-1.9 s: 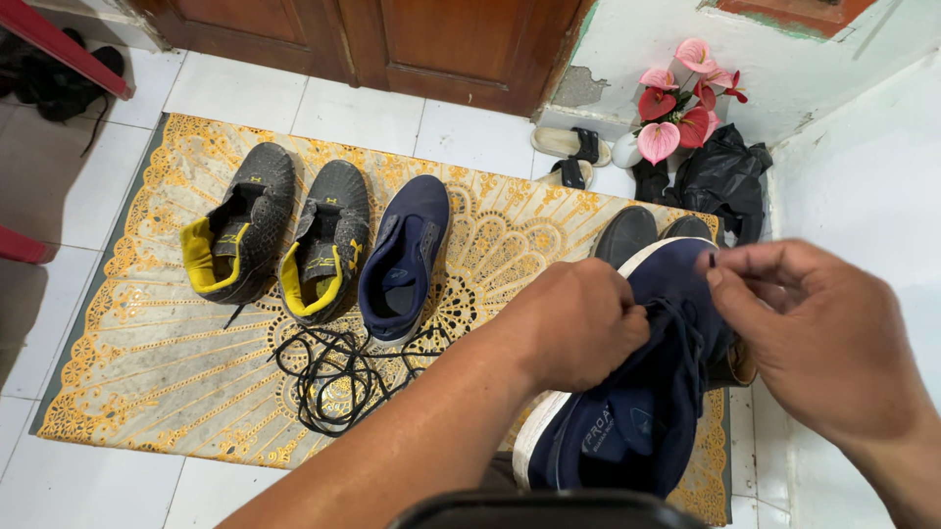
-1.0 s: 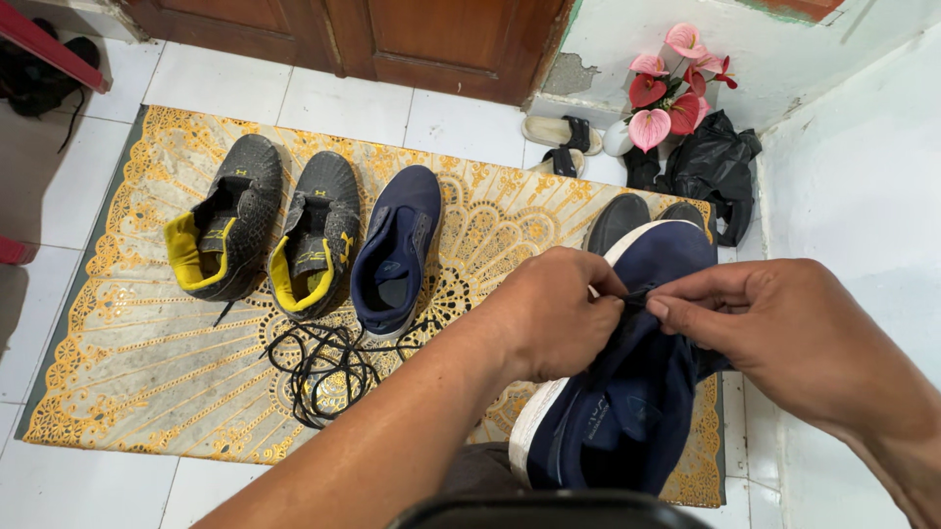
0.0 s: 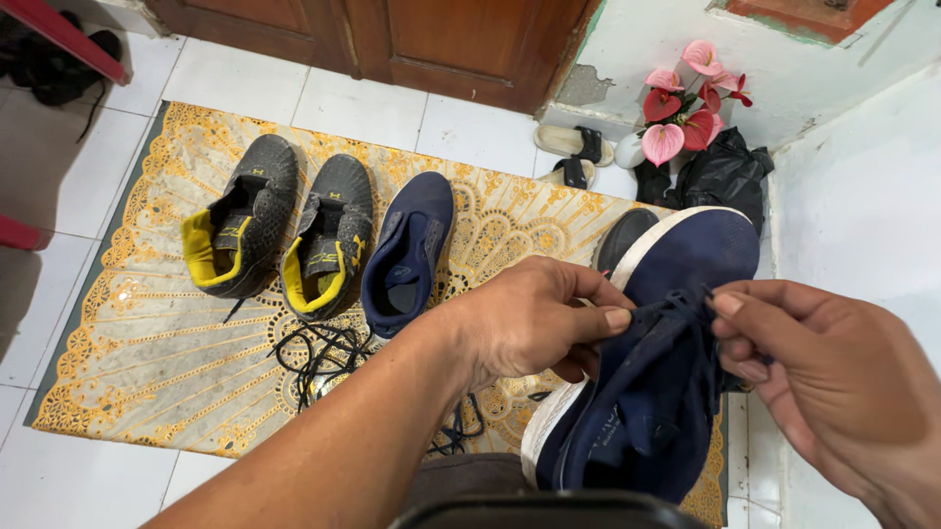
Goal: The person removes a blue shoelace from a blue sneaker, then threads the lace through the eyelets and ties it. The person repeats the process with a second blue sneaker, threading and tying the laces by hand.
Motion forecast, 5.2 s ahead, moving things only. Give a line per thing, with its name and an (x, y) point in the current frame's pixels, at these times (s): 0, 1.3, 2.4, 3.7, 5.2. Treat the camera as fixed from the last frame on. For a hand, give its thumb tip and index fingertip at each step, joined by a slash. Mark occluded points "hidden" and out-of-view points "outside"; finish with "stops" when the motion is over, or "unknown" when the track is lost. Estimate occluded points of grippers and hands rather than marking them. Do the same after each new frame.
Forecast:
navy blue sneaker with white sole: (651, 353) (621, 350) (620, 348) (607, 357) (609, 335)
navy blue shoelace: (682, 304) (635, 302) (635, 299) (624, 295) (593, 316)
left hand: (625, 318)/(627, 326) (616, 311)/(613, 323) (618, 314)/(613, 326) (608, 322)/(609, 322) (494, 342)/(470, 368)
right hand: (733, 302)/(714, 303) (659, 321)/(666, 321) (658, 324)/(663, 326) (627, 307)/(657, 286) (633, 358)/(630, 331)

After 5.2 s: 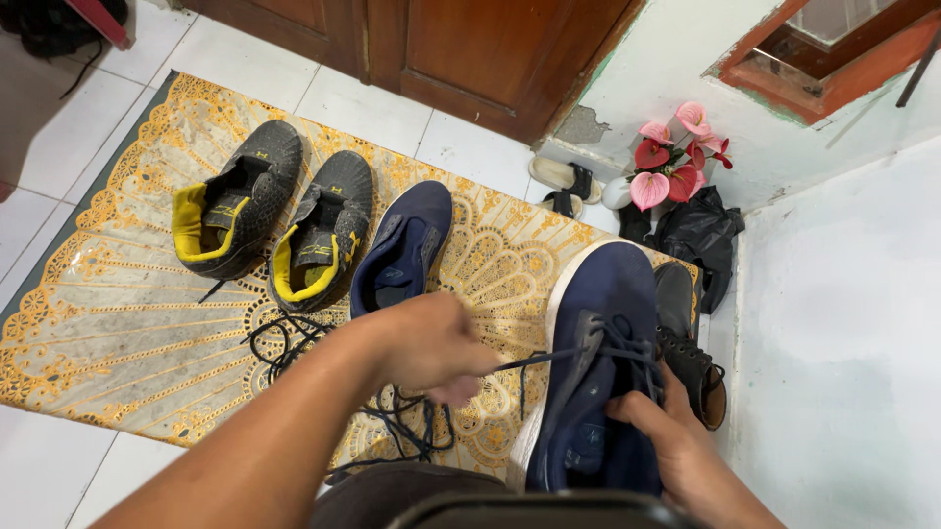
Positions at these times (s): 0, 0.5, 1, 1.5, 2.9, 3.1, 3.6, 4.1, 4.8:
navy blue sneaker with white sole: (595, 370) (600, 368) (618, 374) (615, 365) (628, 379) (645, 377) (675, 363) (664, 345) (673, 344)
navy blue shoelace: (588, 350) (617, 332) (586, 354) (637, 328) (640, 334) (652, 324) (709, 317) (685, 282) (704, 263)
left hand: (490, 365)/(463, 388) (549, 353)/(548, 342) (420, 397)/(419, 374) (576, 352)/(579, 340) (626, 352)/(589, 360) (630, 332)/(600, 350) (639, 282)/(627, 318) (625, 260)/(605, 296) (658, 257)/(630, 297)
right hand: (618, 395)/(615, 368) (618, 381)/(594, 377) (632, 392)/(608, 396) (638, 373)/(609, 375) (694, 382)/(659, 367) (697, 411)/(694, 390) (762, 392)/(737, 428) (735, 338)/(717, 349) (742, 337)/(675, 334)

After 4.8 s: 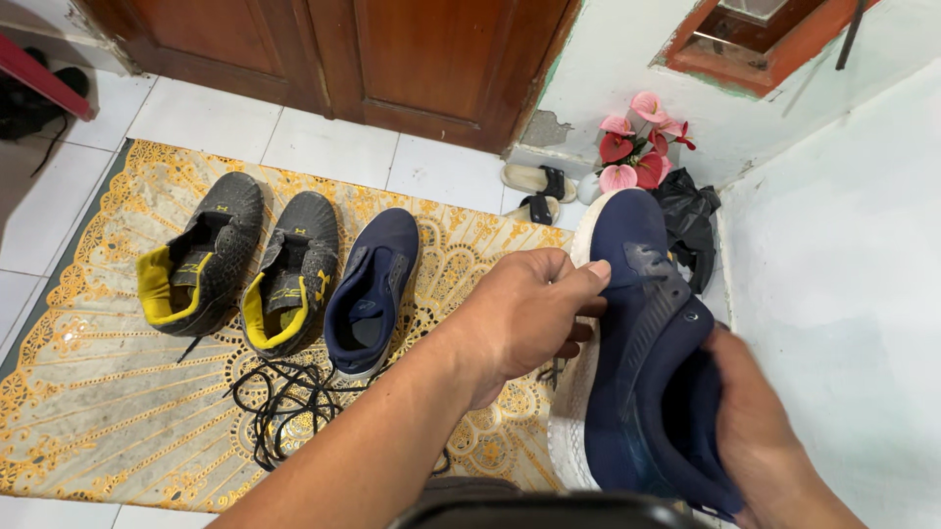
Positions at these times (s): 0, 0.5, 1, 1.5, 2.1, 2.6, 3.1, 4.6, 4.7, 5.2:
navy blue sneaker with white sole: (643, 345) (642, 356) (648, 351) (617, 364) (613, 366) (637, 336) (588, 362) (614, 428) (616, 426) (624, 426)
navy blue shoelace: (647, 264) (630, 271) (625, 266) (584, 287) (529, 322) (540, 316) (529, 270) (588, 361) stops
left hand: (603, 264)/(585, 307) (595, 274)/(588, 313) (586, 269)/(591, 299) (543, 304)/(537, 335) (391, 353)/(390, 364) (272, 391)/(280, 396) (555, 266)/(552, 241) (693, 467)/(713, 448) (690, 474)/(701, 454) (713, 458)/(733, 444)
right hand: (706, 329)/(645, 334) (707, 330)/(652, 336) (709, 313)/(653, 319) (668, 328)/(613, 352) (658, 344)/(616, 352) (680, 334)/(666, 350) (601, 357)/(612, 360) (656, 427)/(632, 402) (661, 419)/(639, 406) (669, 412)/(647, 405)

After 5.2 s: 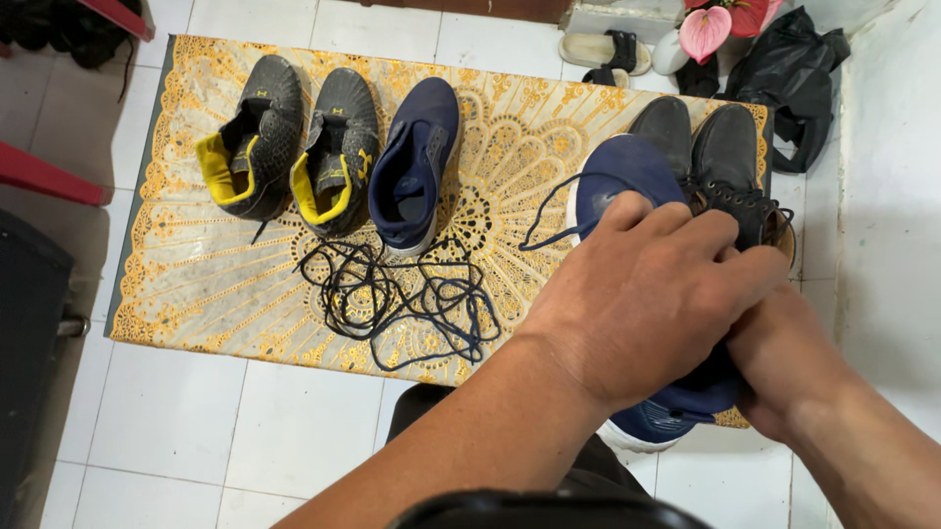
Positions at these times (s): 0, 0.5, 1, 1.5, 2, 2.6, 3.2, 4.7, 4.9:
navy blue sneaker with white sole: (647, 291) (650, 298) (652, 304) (663, 292) (680, 261) (665, 279) (670, 266) (638, 247) (638, 259)
navy blue shoelace: (585, 206) (590, 213) (580, 220) (564, 207) (699, 201) (681, 220) (738, 233) (684, 199) (686, 211)
left hand: (722, 298)/(750, 283) (720, 290)/(751, 266) (729, 286)/(750, 267) (719, 250)/(715, 255) (665, 244)/(665, 234) (662, 263)/(652, 257) (725, 231)/(719, 234) (669, 199)/(640, 193) (678, 206)/(649, 195)
right hand: (701, 272)/(677, 269) (706, 272)/(674, 278) (708, 284)/(673, 289) (728, 238)/(691, 264) (737, 232)/(698, 242) (713, 248)/(681, 259) (725, 252)/(696, 250) (691, 221)/(661, 218) (692, 234)/(660, 231)

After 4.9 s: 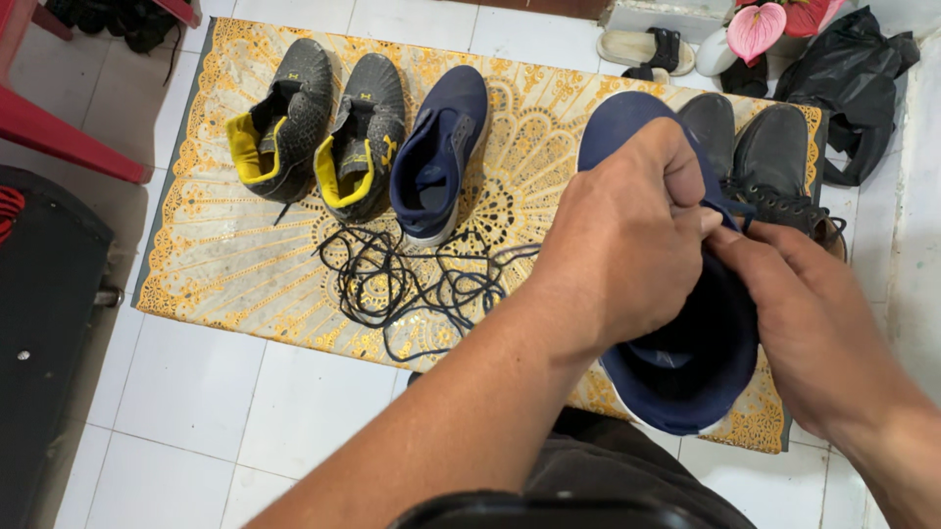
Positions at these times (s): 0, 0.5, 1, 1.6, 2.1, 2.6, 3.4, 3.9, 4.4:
navy blue sneaker with white sole: (669, 262) (685, 268) (697, 233) (675, 221) (666, 202) (647, 225) (548, 178) (610, 161) (630, 179)
navy blue shoelace: (726, 209) (747, 211) (690, 162) (676, 159) (707, 161) (662, 174) (662, 188) (675, 220) (656, 148)
left hand: (718, 203)/(686, 191) (736, 210)/(715, 193) (695, 256)/(594, 243) (624, 251)/(600, 256) (616, 220)/(589, 241) (616, 242)/(580, 256) (502, 201)/(491, 215) (555, 193)/(538, 206) (577, 212)/(561, 223)
right hand: (730, 237)/(695, 233) (758, 240)/(725, 204) (783, 222)/(759, 196) (775, 208)/(826, 182) (848, 239)/(826, 250) (750, 222)/(729, 249) (934, 195)/outside (780, 305)/(777, 317) (704, 187)/(733, 123)

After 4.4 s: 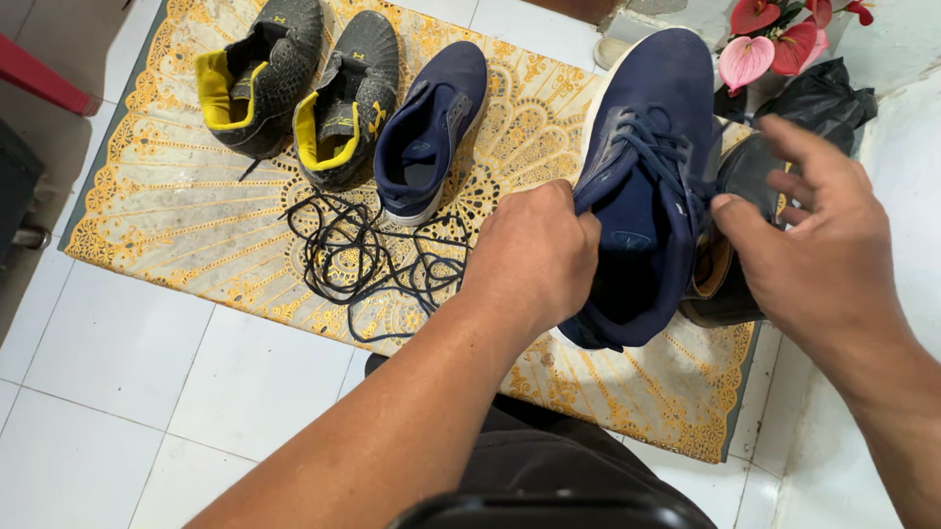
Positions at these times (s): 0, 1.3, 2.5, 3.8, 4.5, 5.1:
navy blue sneaker with white sole: (643, 188) (576, 264) stops
navy blue shoelace: (669, 159) hidden (623, 294) (579, 260) (575, 257) (567, 256)
left hand: (583, 216)/(562, 224) (540, 301)/(532, 299) (640, 323)/(642, 332) (566, 266)/(555, 261) (554, 254)/(551, 259) (553, 254)/(548, 258)

